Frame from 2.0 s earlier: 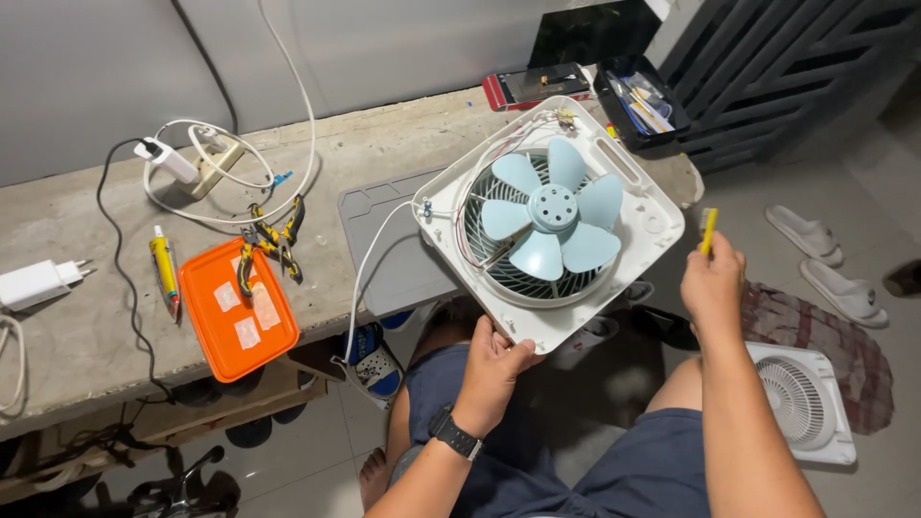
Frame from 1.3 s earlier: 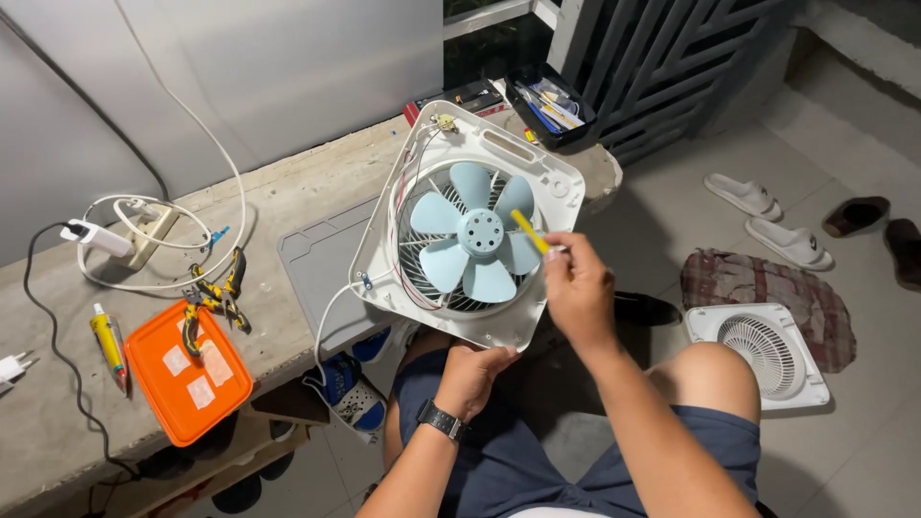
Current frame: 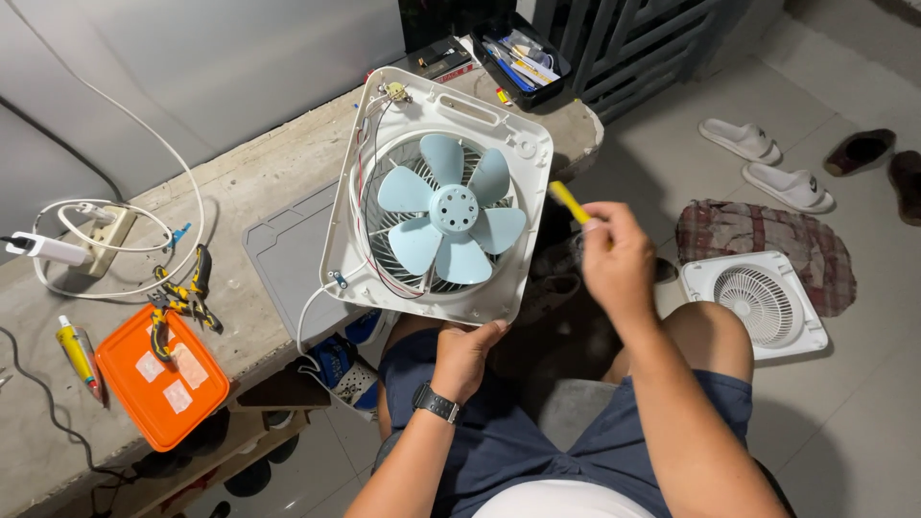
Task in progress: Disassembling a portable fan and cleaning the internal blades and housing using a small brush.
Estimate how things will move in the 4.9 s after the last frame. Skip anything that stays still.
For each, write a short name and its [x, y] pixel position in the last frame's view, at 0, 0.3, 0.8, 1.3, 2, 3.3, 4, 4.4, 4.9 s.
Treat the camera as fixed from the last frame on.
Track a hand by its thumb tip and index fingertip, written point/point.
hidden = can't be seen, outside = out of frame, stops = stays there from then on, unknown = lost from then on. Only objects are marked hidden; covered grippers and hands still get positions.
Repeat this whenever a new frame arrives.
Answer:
white box fan with light blue blades: [443, 204] [444, 206] [440, 203] [431, 208] [436, 206] [427, 216] [426, 206] stops
yellow toothbrush: [573, 206] [568, 215] [532, 244] [544, 242] [534, 221] [516, 244] [482, 219] [501, 238] [523, 256]
left hand: [513, 320]/[492, 308] [512, 320]/[495, 312] [427, 290]/[425, 289] [451, 293]/[438, 278] [449, 286]/[445, 280] [448, 276]/[481, 288] [427, 237]/[420, 249] [429, 254]/[429, 266] [423, 243]/[428, 258]
right hand: [598, 224]/[586, 210] [592, 234]/[582, 226] [545, 257]/[536, 243] [559, 260]/[552, 239] [556, 239]/[545, 227] [542, 265]/[531, 251] [509, 241]/[492, 222] [530, 255]/[510, 239] [552, 271]/[532, 255]

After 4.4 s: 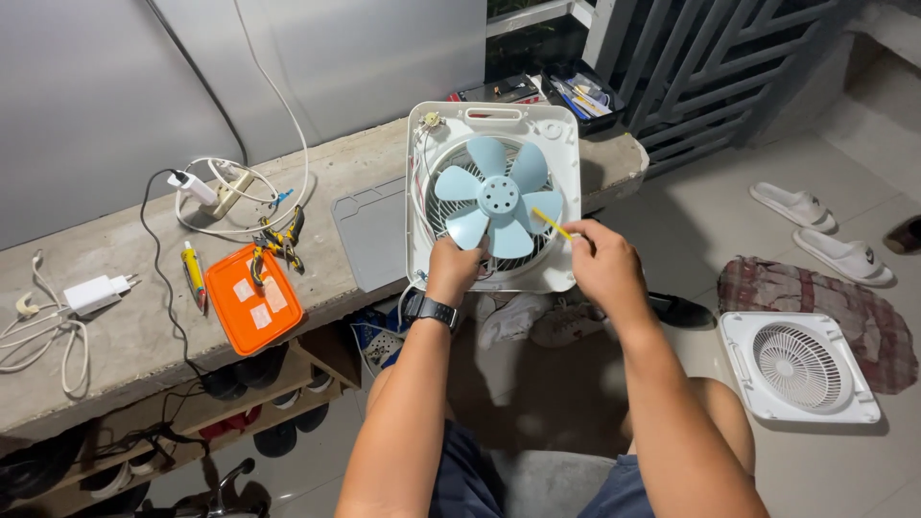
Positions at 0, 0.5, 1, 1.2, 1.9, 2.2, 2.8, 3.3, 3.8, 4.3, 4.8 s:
yellow toothbrush: [554, 226] [572, 242] [557, 228] [537, 219] [498, 230] [503, 217] [523, 233] [522, 222] [564, 224] [532, 220] [533, 219]
left hand: [487, 238]/[486, 251] [484, 227]/[486, 242] [491, 235]/[490, 247] [477, 248]/[472, 252] [450, 228]/[448, 211] [459, 228]/[455, 213] [467, 235]/[463, 220] [423, 255]/[394, 241] [455, 256]/[440, 251] [500, 286]/[478, 279] [505, 296]/[487, 282]
right hand: [578, 243]/[562, 229] [596, 257]/[580, 244] [585, 253]/[569, 235] [558, 236]/[545, 219] [520, 242]/[509, 234] [519, 237]/[513, 229] [547, 248]/[542, 241] [542, 240]/[530, 224] [586, 245]/[579, 231] [553, 241]/[541, 223] [552, 229]/[544, 222]

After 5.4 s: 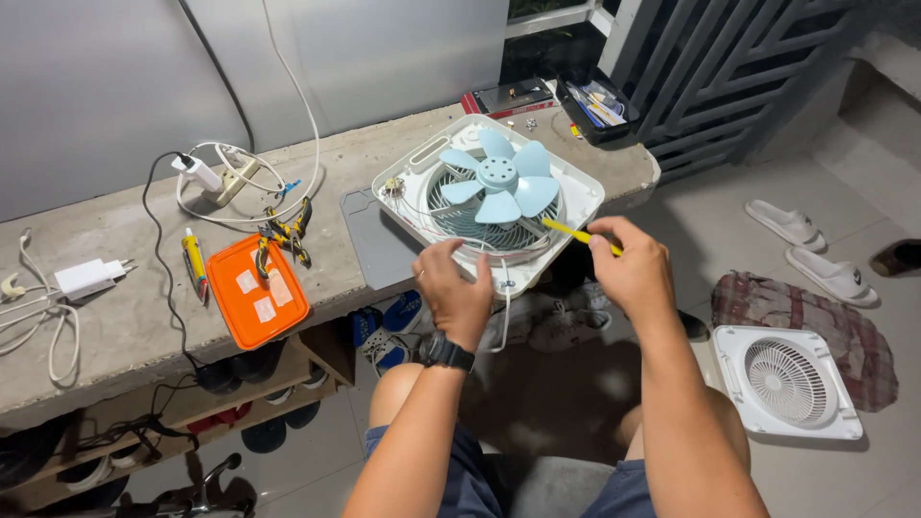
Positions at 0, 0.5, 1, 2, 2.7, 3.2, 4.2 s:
yellow toothbrush: [570, 232] [537, 209] [536, 211] [515, 217] [541, 210] [521, 223] [546, 207]
left hand: [483, 258]/[461, 241] [501, 239]/[498, 229] [498, 239]/[497, 231] [490, 239]/[474, 226] [490, 239]/[474, 232] [487, 237]/[473, 231] [433, 238]/[431, 223]
right hand: [596, 241]/[589, 228] [561, 216]/[552, 210] [558, 221]/[550, 215] [536, 222]/[528, 216] [561, 218]/[553, 210] [540, 230]/[531, 231] [567, 217]/[560, 207]

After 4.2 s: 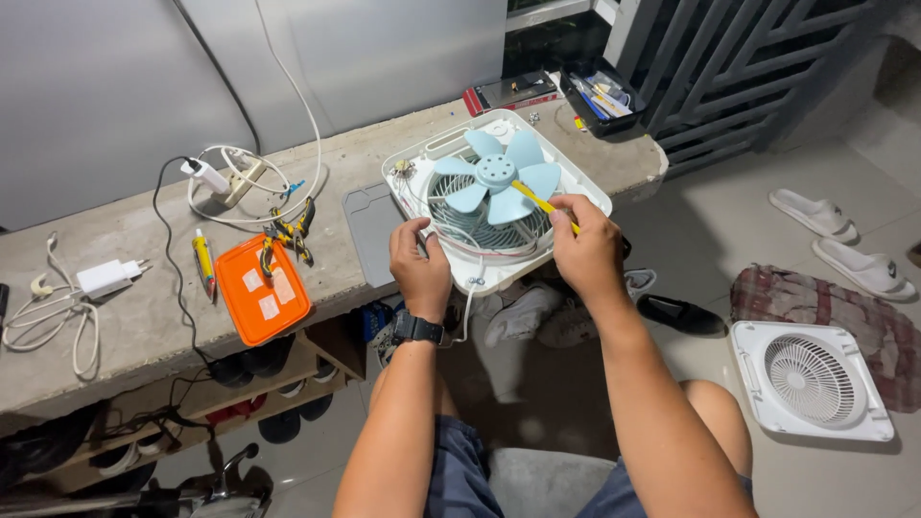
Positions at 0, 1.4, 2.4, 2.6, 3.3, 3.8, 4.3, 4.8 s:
yellow toothbrush: [538, 201] [509, 215] [535, 201] [522, 201] [550, 157] [564, 147] [534, 172] [546, 153]
left hand: [429, 235]/[426, 220] [486, 221]/[460, 205] [451, 219]/[444, 204] [452, 218]/[444, 202] [452, 208]/[438, 194] [511, 224]/[437, 191] [513, 230]/[439, 190] [443, 208]/[409, 197]
right hand: [559, 212]/[552, 201] [534, 224]/[524, 216] [568, 204]/[554, 200] [546, 207]/[539, 195] [577, 160]/[570, 149] [585, 153]/[578, 150] [554, 177]/[548, 176] [576, 164]/[566, 158]

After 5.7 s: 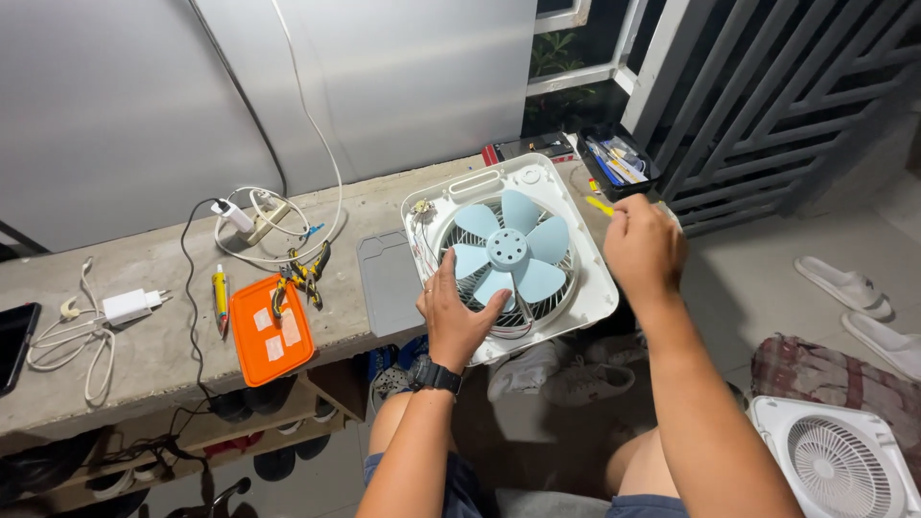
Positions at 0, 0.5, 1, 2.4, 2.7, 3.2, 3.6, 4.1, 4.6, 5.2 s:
yellow toothbrush: [603, 207] [558, 226] [539, 220] [570, 206] [561, 204] [482, 241] [506, 201] [603, 242] [795, 175] [811, 259]
left hand: [510, 294]/[450, 250] [478, 277]/[446, 246] [466, 274]/[444, 249] [472, 281]/[445, 253] [474, 282]/[445, 254] [480, 282]/[449, 252] [467, 279]/[447, 253] [443, 255]/[425, 240] [469, 286]/[440, 254] [541, 292]/[516, 250]
right hand: [622, 215]/[620, 212] [581, 232]/[572, 230] [565, 231]/[556, 226] [584, 206]/[578, 206] [583, 208]/[579, 206] [507, 236]/[500, 232] [531, 193]/[529, 194] [622, 244]/[614, 255] [825, 200]/[800, 212] [837, 274]/[814, 283]

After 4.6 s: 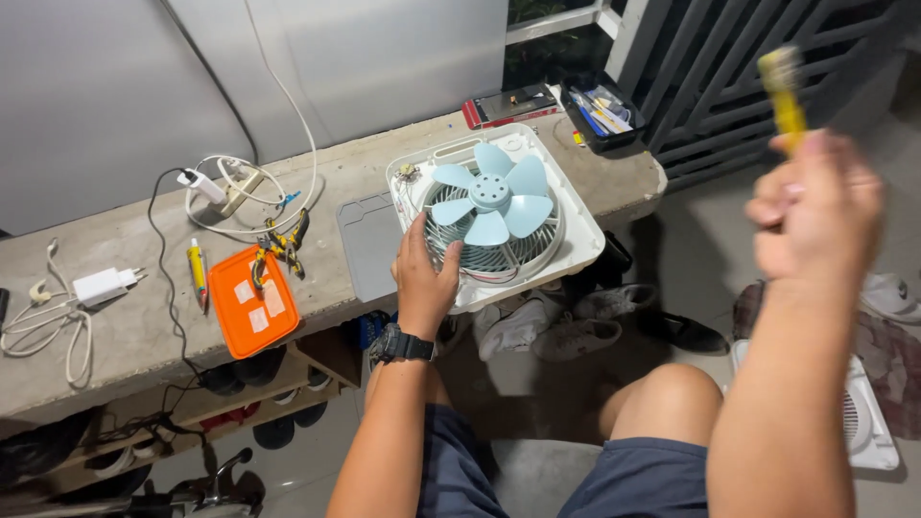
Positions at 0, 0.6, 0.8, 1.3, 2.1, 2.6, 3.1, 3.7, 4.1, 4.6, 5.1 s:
yellow toothbrush: [786, 108] [798, 198] outside [701, 301] [639, 335] [675, 321] [645, 304] [639, 312] [625, 318] [685, 217] [680, 183]
left hand: [456, 245]/[424, 214] [529, 246]/[502, 205] [561, 256]/[540, 213] [680, 308]/[658, 270] [613, 299]/[608, 306] [533, 341]/[522, 353] [629, 293]/[627, 291] [575, 301]/[579, 328] [605, 300]/[608, 307] [579, 333]/[585, 328] [612, 353]/[599, 352]
right hand: [816, 133]/[789, 148] [823, 212]/[800, 223] outside [724, 325]/[716, 323] [660, 345]/[655, 345] [695, 335]/[698, 330] [671, 326]/[667, 315] [659, 334]/[641, 329] [640, 338]/[623, 335] [706, 240]/[694, 227] [680, 210]/[674, 211]

